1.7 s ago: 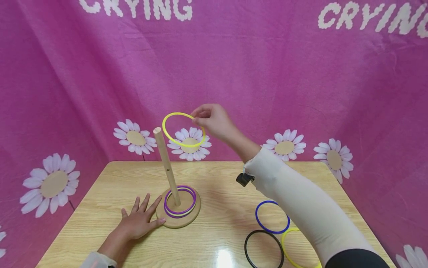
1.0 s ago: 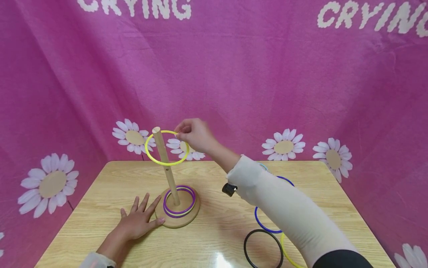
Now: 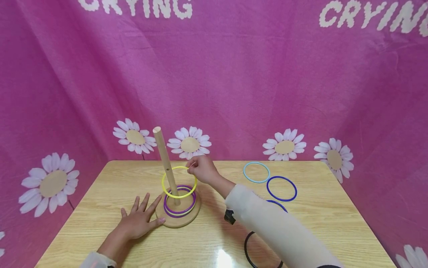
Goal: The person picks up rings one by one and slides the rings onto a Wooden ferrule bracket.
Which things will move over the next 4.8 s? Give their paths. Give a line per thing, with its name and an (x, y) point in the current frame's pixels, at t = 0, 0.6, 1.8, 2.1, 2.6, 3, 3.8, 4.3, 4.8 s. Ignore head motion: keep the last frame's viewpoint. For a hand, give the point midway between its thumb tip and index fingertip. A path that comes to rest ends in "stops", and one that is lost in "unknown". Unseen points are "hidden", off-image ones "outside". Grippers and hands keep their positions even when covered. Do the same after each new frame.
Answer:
yellow plastic ring: (179, 182) (179, 193) (181, 199) stops
right hand: (192, 168) (194, 181) (196, 186) (195, 186) (202, 181) (214, 177) (248, 165) (259, 161) (266, 164)

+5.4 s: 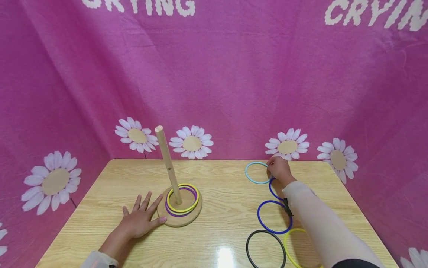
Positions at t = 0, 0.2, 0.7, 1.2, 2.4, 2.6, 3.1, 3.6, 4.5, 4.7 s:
light blue plastic ring: (258, 173) (257, 173) (252, 172) (241, 168) (206, 150) (201, 143) (184, 132) (172, 141) (179, 176) (181, 182)
right hand: (269, 165) (267, 165) (262, 162) (252, 157) (218, 140) (214, 134) (200, 122) (189, 130) (195, 163) (197, 170)

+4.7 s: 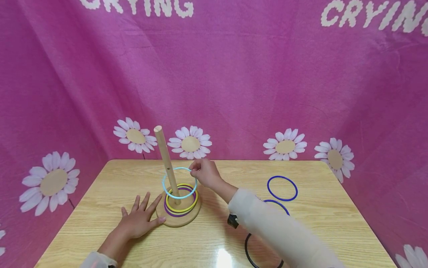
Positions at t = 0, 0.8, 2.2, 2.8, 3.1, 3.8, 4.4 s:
light blue plastic ring: (180, 182) (182, 195) stops
right hand: (195, 170) (197, 183) (208, 179) (228, 177) (243, 177) (275, 172) (284, 176)

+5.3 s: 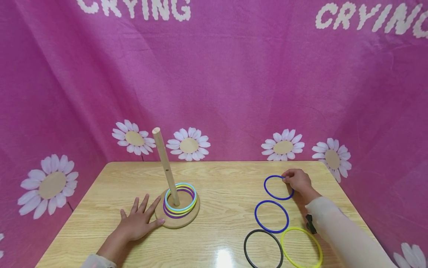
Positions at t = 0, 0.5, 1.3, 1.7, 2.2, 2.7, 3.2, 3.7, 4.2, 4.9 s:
dark blue plastic ring: (279, 188) (277, 187) (261, 180) (245, 173) (227, 165) (208, 149) (188, 131) (170, 133) (171, 150) (179, 178)
right hand: (283, 176) (282, 176) (269, 170) (254, 165) (237, 156) (219, 141) (203, 124) (187, 124) (187, 139) (193, 165)

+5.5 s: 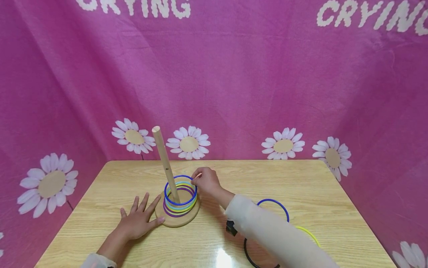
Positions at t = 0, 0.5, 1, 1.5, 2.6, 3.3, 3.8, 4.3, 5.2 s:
black plastic ring: (263, 249) (263, 249) (263, 249) (263, 249) (263, 249) (262, 248) (249, 249) (239, 238) (212, 191)
right hand: (196, 179) (197, 184) (197, 184) (207, 185) (237, 216) (245, 229) (244, 227) (240, 216) (220, 174)

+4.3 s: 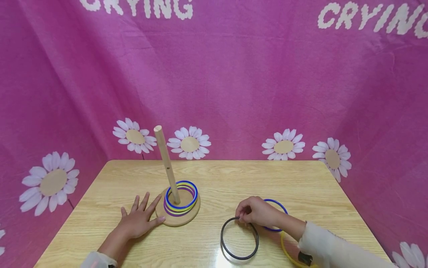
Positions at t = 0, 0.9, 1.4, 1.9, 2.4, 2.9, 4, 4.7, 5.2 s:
black plastic ring: (239, 238) (212, 191) (185, 163) (165, 141) (172, 152) (177, 172) (182, 193) stops
right hand: (240, 216) (221, 174) (201, 147) (186, 128) (190, 140) (194, 161) (199, 184) (204, 183) (221, 184)

